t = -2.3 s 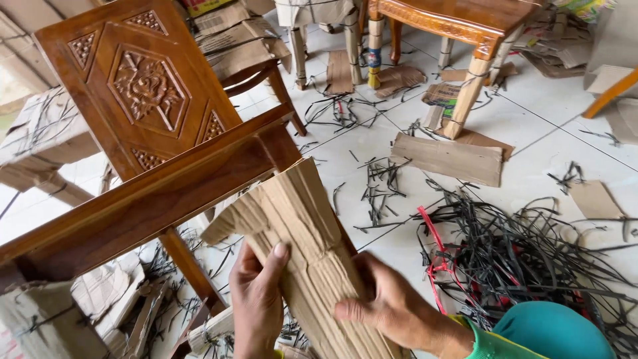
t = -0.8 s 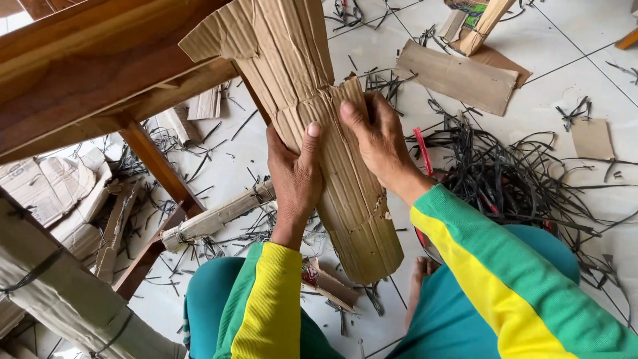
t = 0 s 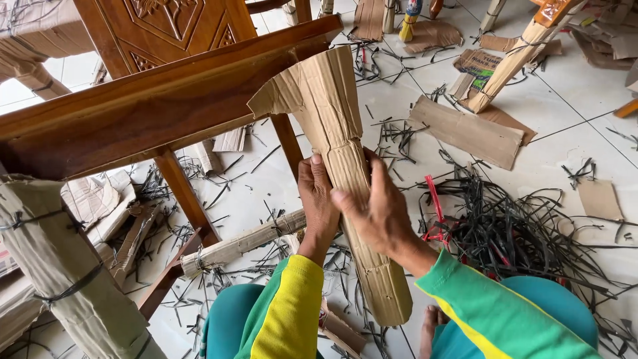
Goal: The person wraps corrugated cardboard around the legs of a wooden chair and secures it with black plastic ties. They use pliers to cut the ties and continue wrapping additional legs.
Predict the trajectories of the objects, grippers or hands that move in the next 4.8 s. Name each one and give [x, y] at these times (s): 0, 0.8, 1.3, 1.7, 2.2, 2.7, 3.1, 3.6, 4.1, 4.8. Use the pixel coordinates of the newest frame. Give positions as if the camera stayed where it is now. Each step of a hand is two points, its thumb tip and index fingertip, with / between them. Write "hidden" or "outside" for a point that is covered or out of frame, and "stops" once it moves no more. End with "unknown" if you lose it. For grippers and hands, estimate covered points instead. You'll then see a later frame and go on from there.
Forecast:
creased corrugated cardboard sheet: [344, 179] [348, 173] [352, 171] [349, 173] [349, 186] [341, 198] [343, 179] [341, 179] [344, 171] [344, 163]
left hand: [316, 155]/[327, 166] [411, 341]/[420, 296] [410, 301]/[415, 290] [409, 324]/[425, 284] [341, 209]/[335, 190] [348, 223]/[325, 221] [342, 199]/[321, 199] [329, 193]/[324, 192] [327, 182]/[332, 191] [385, 186]/[331, 163]
right hand: [343, 183]/[360, 157] [334, 199]/[365, 149] [343, 202]/[373, 151] [357, 201]/[359, 178] [373, 178]/[364, 167] [371, 177]/[352, 176] [371, 153]/[368, 141] [354, 203]/[378, 157] [348, 230]/[377, 168] [348, 233]/[377, 178]

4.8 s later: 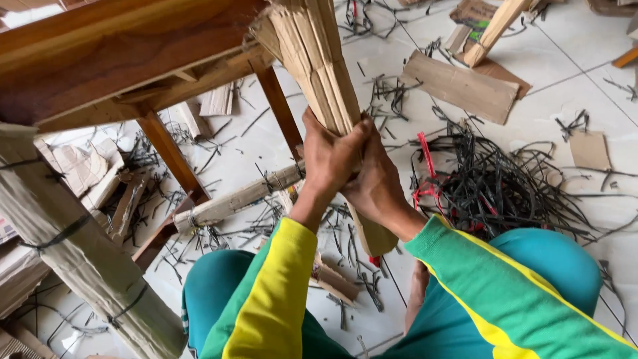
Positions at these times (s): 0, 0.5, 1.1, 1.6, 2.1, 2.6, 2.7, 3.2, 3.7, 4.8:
creased corrugated cardboard sheet: [329, 100] [334, 104] [331, 104] [333, 106] [337, 122] [337, 122] [338, 121] [340, 116] [337, 112] [322, 107]
left hand: [371, 120]/[316, 103] [371, 117]/[313, 101] [375, 209]/[351, 206] [368, 212]/[358, 208] [380, 208]/[360, 202] [385, 206]/[356, 199] [388, 206]/[372, 200] [374, 211]/[362, 208] [372, 213]/[362, 213] [367, 213]/[349, 230]
right hand: [335, 174]/[364, 115] [354, 225]/[382, 172] [354, 224]/[374, 179] [359, 224]/[359, 189] [355, 225]/[361, 191] [355, 225]/[362, 188] [356, 223]/[363, 189] [361, 216]/[371, 187] [353, 221]/[361, 191] [462, 197]/[454, 181]

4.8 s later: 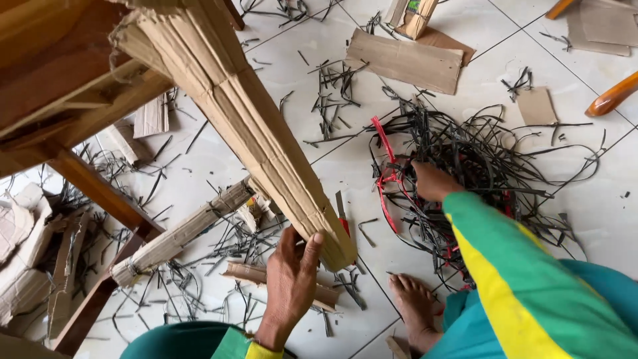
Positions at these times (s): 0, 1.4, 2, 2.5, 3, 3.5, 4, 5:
creased corrugated cardboard sheet: [249, 125] [246, 111] [237, 114] [259, 131] [260, 125] [267, 127] [255, 124] [258, 129]
black plastic tie: hidden [525, 139] [514, 130] [383, 142] [337, 181] [337, 189] hidden hidden
left hand: [321, 234]/[307, 253] [323, 234]/[311, 253] [325, 233]/[321, 232] [326, 239]/[316, 224] [294, 236]/[312, 254] [294, 233]/[307, 226] [308, 226]/[313, 221] [311, 225]/[317, 218]
right hand: [425, 183]/[415, 167] [532, 147]/[534, 140] [528, 133]/[518, 140] [402, 140]/[397, 148] [335, 214]/[336, 225] [336, 211]/[334, 225] [340, 212]/[342, 221] [345, 214]/[346, 222]

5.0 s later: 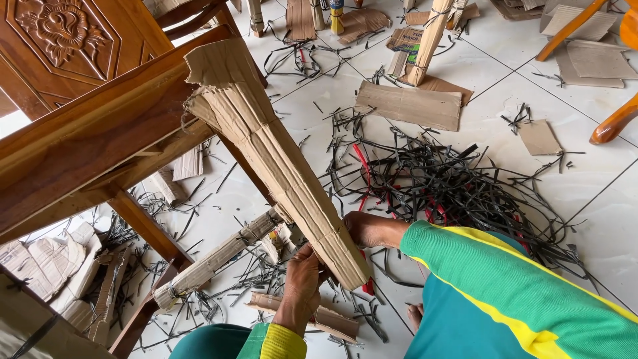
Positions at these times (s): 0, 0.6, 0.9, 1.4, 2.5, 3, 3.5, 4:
black plastic tie: hidden hidden hidden [342, 219] [342, 257] [333, 255] [327, 258] [327, 259]
left hand: [324, 247]/[328, 240] [325, 248]/[331, 238] [323, 245]/[327, 241] [304, 244]/[314, 249] [325, 271]/[341, 276] [315, 257]/[308, 284] [330, 265]/[339, 272] [330, 265]/[332, 285]
right hand: [354, 238]/[355, 244] [349, 239]/[350, 244] [347, 239]/[346, 245] [347, 219]/[352, 225] [345, 291]/[345, 291] [340, 282]/[340, 279] [329, 265]/[324, 261] [331, 263]/[340, 271]

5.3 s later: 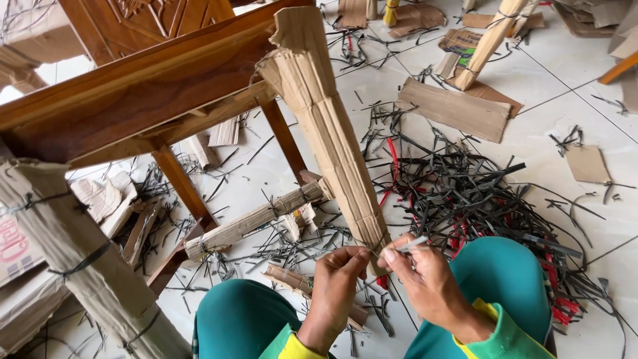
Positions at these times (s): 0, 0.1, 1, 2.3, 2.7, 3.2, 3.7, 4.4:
black plastic tie: [379, 250] [381, 251] [367, 246] [369, 240] [375, 240] [381, 235] [377, 239] [382, 240]
left hand: [367, 253]/[374, 258] [363, 253]/[372, 256] [361, 248]/[358, 243] [330, 230]/[339, 241] [345, 217]/[339, 235] [338, 222]/[339, 236] [380, 244]/[370, 249] [378, 245]/[372, 259]
right hand: [389, 251]/[384, 261] [387, 261]/[384, 269] [384, 244]/[370, 224] [409, 210]/[410, 227] [334, 257]/[344, 275] [415, 195]/[416, 211] [390, 225]/[390, 232] [402, 249]/[404, 255]

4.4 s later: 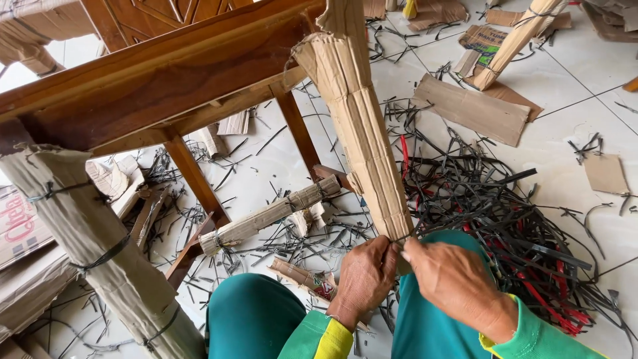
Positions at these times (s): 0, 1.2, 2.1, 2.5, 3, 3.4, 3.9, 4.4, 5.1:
left hand: [394, 246]/[386, 259] [397, 258]/[401, 266] [379, 249]/[367, 237] [384, 250]/[380, 248] [352, 223]/[354, 246] [360, 222]/[357, 244] [399, 255]/[392, 272] [384, 251]/[389, 260] [385, 251]/[385, 261]
right hand: [418, 251]/[420, 257] [396, 272]/[383, 244] [395, 267]/[388, 244] [413, 243]/[407, 246] [424, 221]/[421, 228] [426, 205]/[421, 210] [382, 297]/[381, 299] [407, 310]/[404, 321] [376, 269]/[384, 269]

